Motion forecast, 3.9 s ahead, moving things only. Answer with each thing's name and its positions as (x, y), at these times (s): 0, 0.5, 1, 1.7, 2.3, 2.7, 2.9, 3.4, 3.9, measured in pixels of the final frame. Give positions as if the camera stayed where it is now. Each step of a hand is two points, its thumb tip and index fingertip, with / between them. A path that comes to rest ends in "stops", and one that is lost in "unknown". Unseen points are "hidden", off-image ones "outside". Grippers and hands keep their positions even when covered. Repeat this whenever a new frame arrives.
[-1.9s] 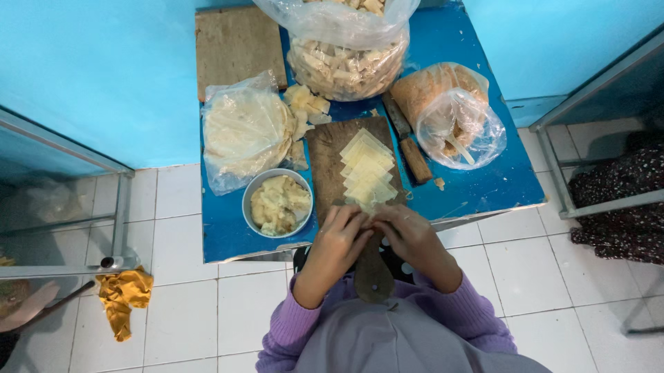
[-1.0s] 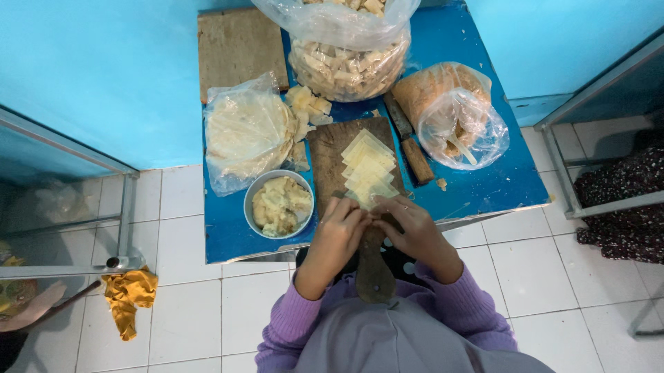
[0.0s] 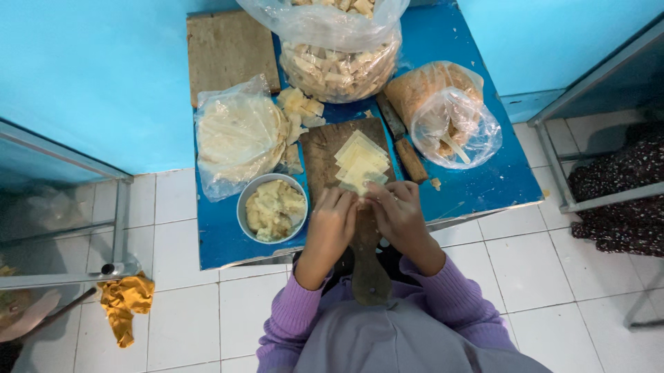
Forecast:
small pale plastic spoon: (458, 149) (458, 149) (457, 146) (457, 143) (460, 135) (466, 135) (471, 136) (472, 142) (392, 195)
square pastry wrapper: (362, 199) (366, 182) (395, 184) hidden hidden hidden hidden hidden hidden
left hand: (355, 203)/(355, 197) (356, 198)/(350, 175) (364, 208)/(347, 181) (358, 202)/(345, 188) (354, 197)/(347, 187) (353, 199)/(346, 188) (354, 200)/(345, 187) (353, 205)/(345, 190) (346, 212)/(339, 197)
right hand: (371, 202)/(369, 184) (373, 188)/(384, 165) (398, 189)/(391, 145) (460, 146)/(474, 140) (459, 134)/(464, 113) (475, 142)/(483, 123) (485, 138)/(496, 122) (507, 141)/(520, 127) (427, 187)/(430, 173)

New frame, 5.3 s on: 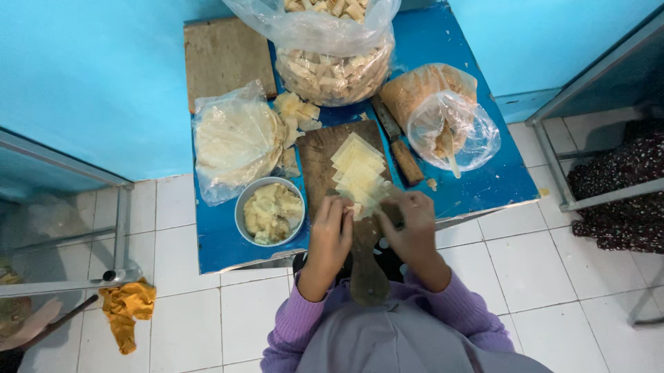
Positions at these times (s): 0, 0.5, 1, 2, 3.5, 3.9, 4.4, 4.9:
square pastry wrapper: (364, 204) (363, 204) (361, 201) (358, 199) (355, 193) (365, 191) (388, 95) hidden
left hand: (349, 213)/(349, 203) (352, 217)/(355, 207) (354, 216)/(355, 203) (351, 207)/(353, 200) (345, 193)/(346, 175) (360, 201)/(349, 172) (357, 205)/(346, 181) (352, 201)/(338, 184)
right hand: (380, 210)/(391, 191) (372, 207)/(383, 178) (365, 214)/(370, 187) (365, 206)/(363, 182) (361, 193)/(359, 172) (373, 194)/(376, 163) (411, 114)/(402, 47) (459, 140)/(473, 120)

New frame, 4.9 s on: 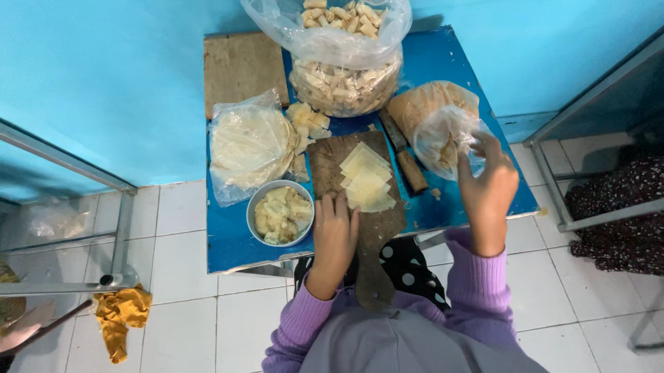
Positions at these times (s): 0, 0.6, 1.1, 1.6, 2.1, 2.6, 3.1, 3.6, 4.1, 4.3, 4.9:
small pale plastic spoon: (458, 161) (455, 167) (457, 162) (463, 162) (462, 162) (400, 202) (378, 209) (469, 176) (459, 166) stops
square pastry wrapper: (372, 198) (372, 198) (368, 205) (367, 210) stops
left hand: (357, 210)/(343, 193) (355, 200)/(349, 187) (351, 209)/(349, 194) (349, 214)/(346, 196) (350, 213)/(347, 197) (351, 213)/(348, 197) (353, 210)/(347, 195) (352, 213)/(354, 207) (356, 220)/(360, 211) (360, 222)/(362, 213) (361, 222)/(362, 207)
right hand: (462, 154)/(476, 134) (453, 171)/(471, 155) (474, 166)/(480, 153) (486, 169)/(496, 155) (485, 169)/(492, 157) (433, 202)/(436, 191) (413, 218)/(419, 213) (498, 192)/(516, 187) (391, 217)/(400, 203) (385, 220)/(394, 192) (372, 219)/(381, 193)

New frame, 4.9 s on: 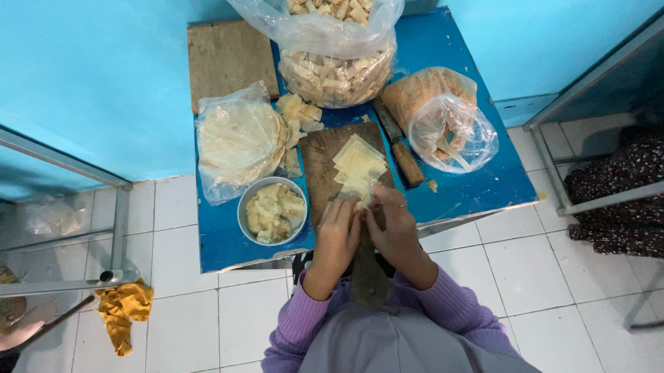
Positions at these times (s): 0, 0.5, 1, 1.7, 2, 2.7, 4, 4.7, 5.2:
square pastry wrapper: (362, 204) (361, 199) (360, 202) (360, 198) (360, 196) (359, 199) (342, 34) hidden hidden
torn pastry wrapper scrap: (292, 161) (292, 161) (292, 161) (292, 161) (292, 161) (292, 161) (292, 161) (292, 161) (296, 146)
left hand: (357, 215)/(357, 200) (361, 226)/(363, 209) (355, 216)/(359, 207) (356, 213)/(357, 205) (353, 207)/(356, 195) (350, 198)/(351, 191) (356, 202)/(344, 180) stops
right hand: (368, 212)/(376, 185) (370, 217)/(362, 197) (369, 211)/(367, 187) (371, 208)/(365, 172) (372, 200)/(360, 170) (364, 198)/(355, 179) (405, 80)/(434, 23) (332, 142)/(312, 119) (311, 133)/(291, 98)

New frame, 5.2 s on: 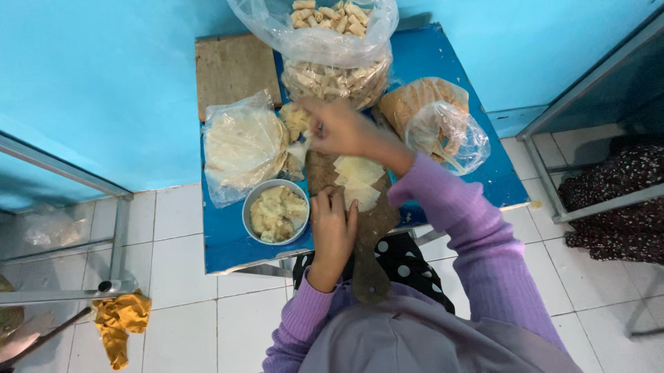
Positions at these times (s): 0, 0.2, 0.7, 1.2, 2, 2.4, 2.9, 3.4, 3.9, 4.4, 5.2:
small pale plastic spoon: (450, 160) (449, 159) (447, 158) (445, 157) (447, 148) (450, 150) (451, 153) (456, 171) (372, 200) (418, 180) (455, 161)
torn pastry wrapper scrap: (298, 151) (356, 103) (380, 132) (385, 130) stops
left hand: (355, 202)/(342, 188) (354, 203)/(341, 188) (353, 205)/(339, 189) (351, 200)/(344, 197) (348, 200)/(339, 185) (347, 205)/(334, 184) (346, 208)/(338, 186) (343, 213)/(332, 188) (342, 208)/(333, 190) (340, 210)/(341, 194) (353, 216)/(354, 206)
right hand: (312, 140)/(293, 106) (351, 59)/(358, 0) (378, 126)/(375, 105) (451, 164)/(461, 148) (455, 142)/(469, 133) (464, 158)/(463, 147) (472, 151)/(481, 135) (490, 172)/(503, 159) (404, 204)/(409, 193) (449, 193)/(459, 189) (372, 206)/(376, 184)

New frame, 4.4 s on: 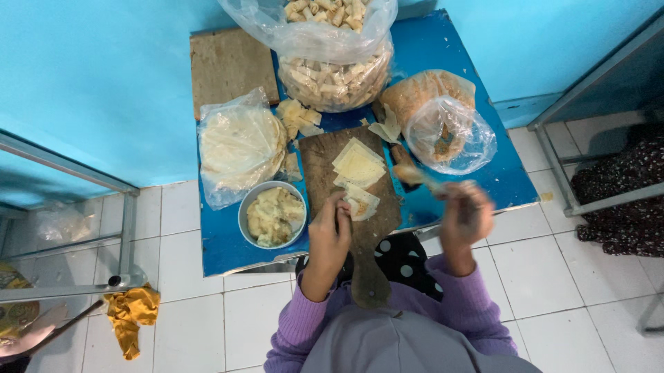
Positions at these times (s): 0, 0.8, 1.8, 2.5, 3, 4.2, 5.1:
small pale plastic spoon: (420, 178) (459, 158) stops
square pastry wrapper: (361, 204) (360, 204) (358, 201) (358, 201) (356, 199) (352, 192) (351, 188)
left hand: (341, 208)/(342, 192) (354, 215)/(355, 205) (356, 216)/(357, 205) (361, 221)/(357, 206) (352, 211)/(353, 204) (349, 205)/(351, 200) (347, 197)/(345, 191)
right hand: (453, 191)/(463, 187) (374, 204)/(378, 182) (372, 207)/(379, 185) (371, 212)/(364, 193) (366, 207)/(363, 183) (361, 203)/(356, 181) (358, 193)/(349, 174)

